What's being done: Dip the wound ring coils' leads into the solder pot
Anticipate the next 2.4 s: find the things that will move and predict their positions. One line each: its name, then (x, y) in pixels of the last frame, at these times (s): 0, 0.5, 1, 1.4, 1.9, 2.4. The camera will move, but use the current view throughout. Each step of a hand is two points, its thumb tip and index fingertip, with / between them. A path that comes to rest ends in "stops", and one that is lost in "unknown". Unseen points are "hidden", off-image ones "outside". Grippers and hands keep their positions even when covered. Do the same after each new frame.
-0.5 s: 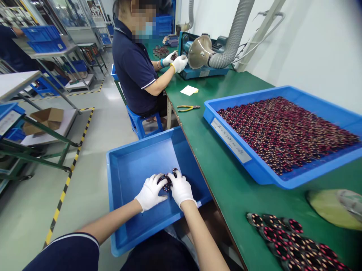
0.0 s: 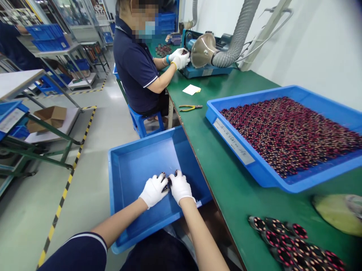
pile of wound ring coils: (294, 247) (294, 247) (294, 247) outside outside hidden
handful of wound ring coils: (166, 184) (159, 174) (260, 221) (280, 236) hidden hidden
handful of wound ring coils: (173, 178) (178, 179) outside outside hidden hidden
left hand: (168, 188)/(168, 179) (167, 175)/(165, 171) (255, 228)/(275, 222) (256, 248)/(317, 236) (264, 256)/(341, 255) (261, 261)/(334, 254)
right hand: (171, 183)/(172, 176) (172, 185)/(174, 178) outside/(261, 261) outside/(287, 269) (283, 265)/(291, 270) unknown

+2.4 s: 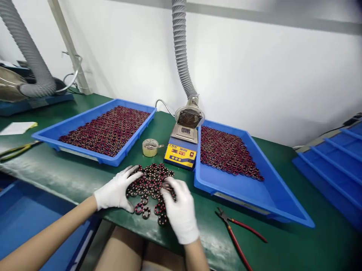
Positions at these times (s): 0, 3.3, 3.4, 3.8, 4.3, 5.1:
pile of wound ring coils: (152, 188) (163, 193) (163, 193) (161, 192) (161, 186) (161, 182)

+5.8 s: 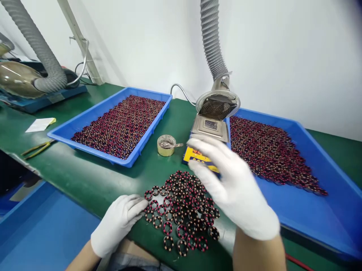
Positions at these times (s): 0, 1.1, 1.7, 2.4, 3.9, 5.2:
single wound ring coil: hidden (226, 138) (226, 142) (218, 135) (221, 135) (213, 142)
left hand: (140, 210)/(148, 203) (227, 146)/(233, 122) (226, 138)/(234, 135) (214, 128)/(219, 130) (214, 147)/(224, 121) (209, 130)/(211, 128)
right hand: (191, 166)/(186, 146) (236, 141)/(238, 135) (236, 140)/(239, 141) (220, 137)/(220, 128) (232, 131)/(226, 126) (220, 143)/(215, 133)

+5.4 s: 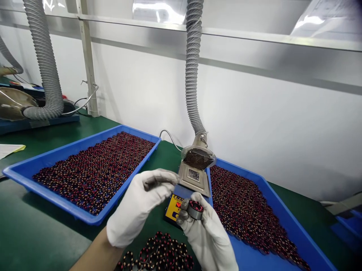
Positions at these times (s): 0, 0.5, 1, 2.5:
single wound ring coil: (195, 209) (201, 203) (203, 207) (192, 208)
left hand: (181, 190)/(182, 182) (188, 192)/(188, 178) (196, 191)/(193, 180) (180, 182)/(185, 184)
right hand: (202, 211)/(196, 199) (193, 209)/(206, 213) (193, 211)/(204, 219) (187, 211)/(194, 220)

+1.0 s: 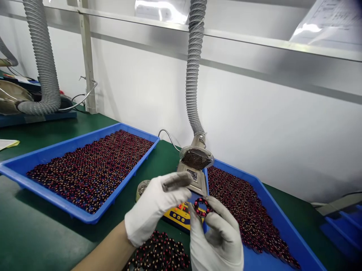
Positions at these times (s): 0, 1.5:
single wound ring coil: (202, 206) (191, 207)
left hand: (196, 190)/(193, 180) (180, 182)/(185, 183)
right hand: (192, 210)/(204, 217) (186, 210)/(193, 219)

